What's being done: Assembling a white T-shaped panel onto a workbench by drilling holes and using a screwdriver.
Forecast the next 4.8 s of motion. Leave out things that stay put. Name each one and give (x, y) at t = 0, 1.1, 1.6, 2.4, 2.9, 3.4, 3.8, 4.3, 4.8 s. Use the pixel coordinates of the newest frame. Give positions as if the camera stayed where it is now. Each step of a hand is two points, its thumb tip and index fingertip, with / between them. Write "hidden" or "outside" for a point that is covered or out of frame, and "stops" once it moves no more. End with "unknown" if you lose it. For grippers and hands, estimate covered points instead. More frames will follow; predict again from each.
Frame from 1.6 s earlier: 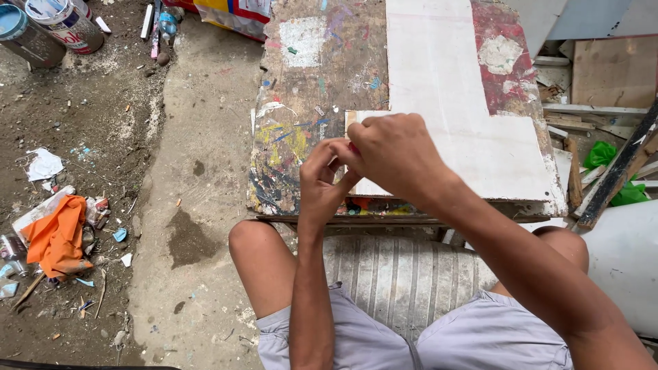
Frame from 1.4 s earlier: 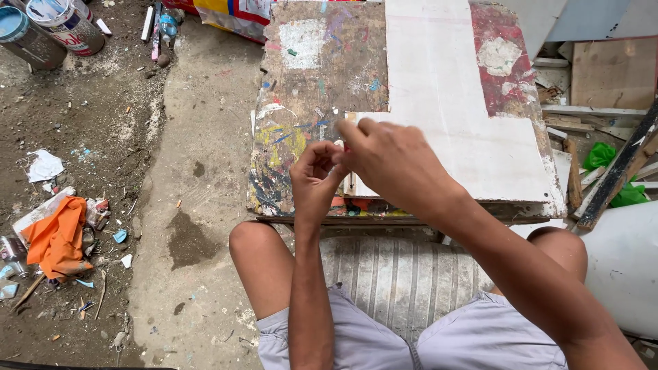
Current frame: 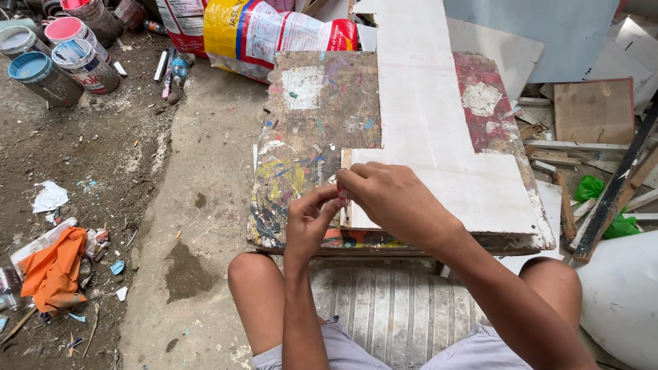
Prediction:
small screwdriver with red-purple handle: (342, 193) (341, 175) (356, 180) (344, 177) (351, 181) (353, 185) (348, 192) (344, 189) (342, 179)
left hand: (343, 200)/(344, 190) (358, 197)/(336, 188) (363, 198)/(360, 191) (348, 193)/(344, 187) (355, 196)/(346, 190) (354, 202)/(352, 196) (354, 201)/(351, 192) (354, 200)/(341, 183) (348, 192)/(343, 188)
right hand: (343, 192)/(343, 184) (335, 171)/(361, 176) (356, 186)/(364, 179) (332, 186)/(351, 174) (335, 184)/(354, 177) (335, 191)/(362, 186) (342, 197)/(346, 188) (345, 188)/(329, 176) (329, 182)/(358, 188)

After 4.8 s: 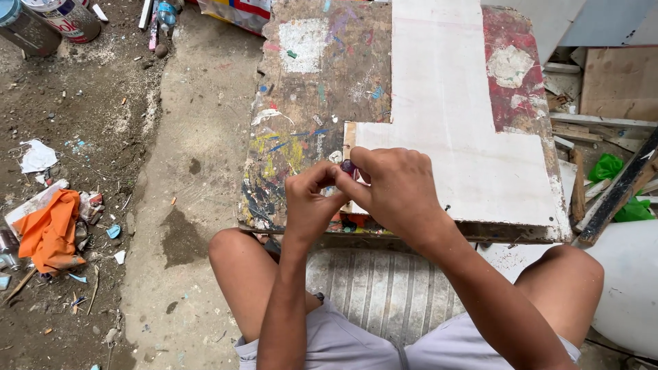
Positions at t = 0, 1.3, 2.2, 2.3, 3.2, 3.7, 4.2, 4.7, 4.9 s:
small screwdriver with red-purple handle: (347, 168) hidden hidden hidden hidden (362, 174) hidden hidden hidden
left hand: (354, 182)/(349, 177) (343, 184)/(358, 185) (367, 187)/(359, 178) (369, 187)/(357, 186) (369, 190)/(362, 191) (351, 180)/(362, 167) (362, 191)/(353, 176) (364, 188)/(354, 193) (356, 186)/(351, 191)
right hand: (332, 172)/(366, 181) (344, 173)/(363, 177) (338, 181)/(376, 178) (340, 166)/(379, 184) (357, 176)/(381, 179) (346, 175)/(383, 178) (345, 185)/(367, 174) (342, 180)/(374, 186) (347, 179)/(361, 177)

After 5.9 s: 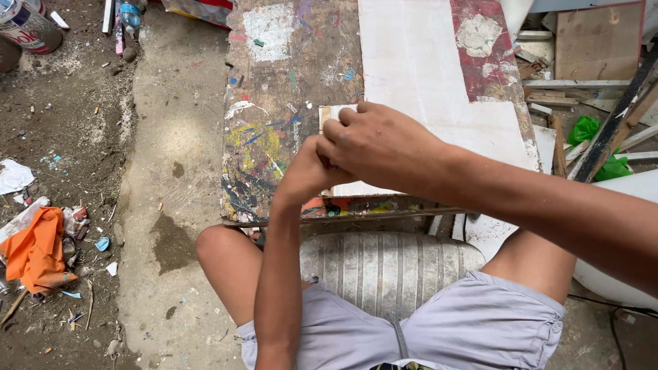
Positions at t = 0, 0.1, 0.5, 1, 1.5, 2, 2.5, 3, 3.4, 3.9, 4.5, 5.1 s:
small screwdriver with red-purple handle: hidden hidden (329, 153) hidden hidden hidden hidden (324, 173) hidden hidden hidden hidden
left hand: (359, 174)/(351, 163) (356, 170)/(348, 162) (357, 161)/(341, 162) (350, 164)/(336, 154) (343, 180)/(339, 173) (370, 171)/(342, 152) (358, 172)/(342, 161) (347, 156)/(332, 167) (330, 145)/(315, 155) (326, 140)/(312, 151) (348, 175)/(336, 188) (320, 130)/(306, 142)
right hand: (328, 160)/(337, 148) (333, 164)/(347, 155) (328, 159)/(345, 151) (318, 137)/(345, 153) (332, 153)/(329, 149) (317, 150)/(351, 166) (327, 149)/(326, 142) (313, 161)/(332, 150) (314, 148)/(340, 153) (328, 156)/(327, 149) (328, 159)/(342, 170) (330, 167)/(320, 149)

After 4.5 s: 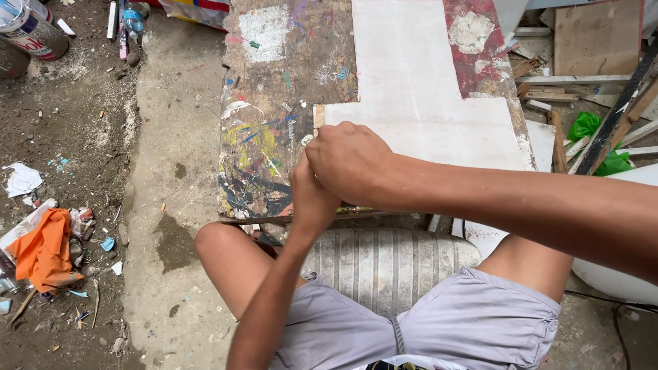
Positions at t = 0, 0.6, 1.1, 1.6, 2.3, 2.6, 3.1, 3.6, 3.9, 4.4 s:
left hand: (342, 170)/(329, 183) (314, 126)/(301, 138) (357, 176)/(344, 190) (363, 157)/(351, 171) (347, 166)/(330, 170) (339, 170)/(330, 175) (329, 165)/(331, 155) (331, 157)/(330, 171) (330, 152)/(323, 167) (338, 170)/(329, 170)
right hand: (320, 154)/(335, 165) (321, 161)/(312, 144) (312, 158)/(325, 157) (313, 155)/(334, 149) (318, 161)/(314, 147) (315, 171)/(318, 150) (302, 156)/(331, 157) (296, 153)/(323, 145) (313, 157)/(320, 138) (312, 159)/(330, 147)

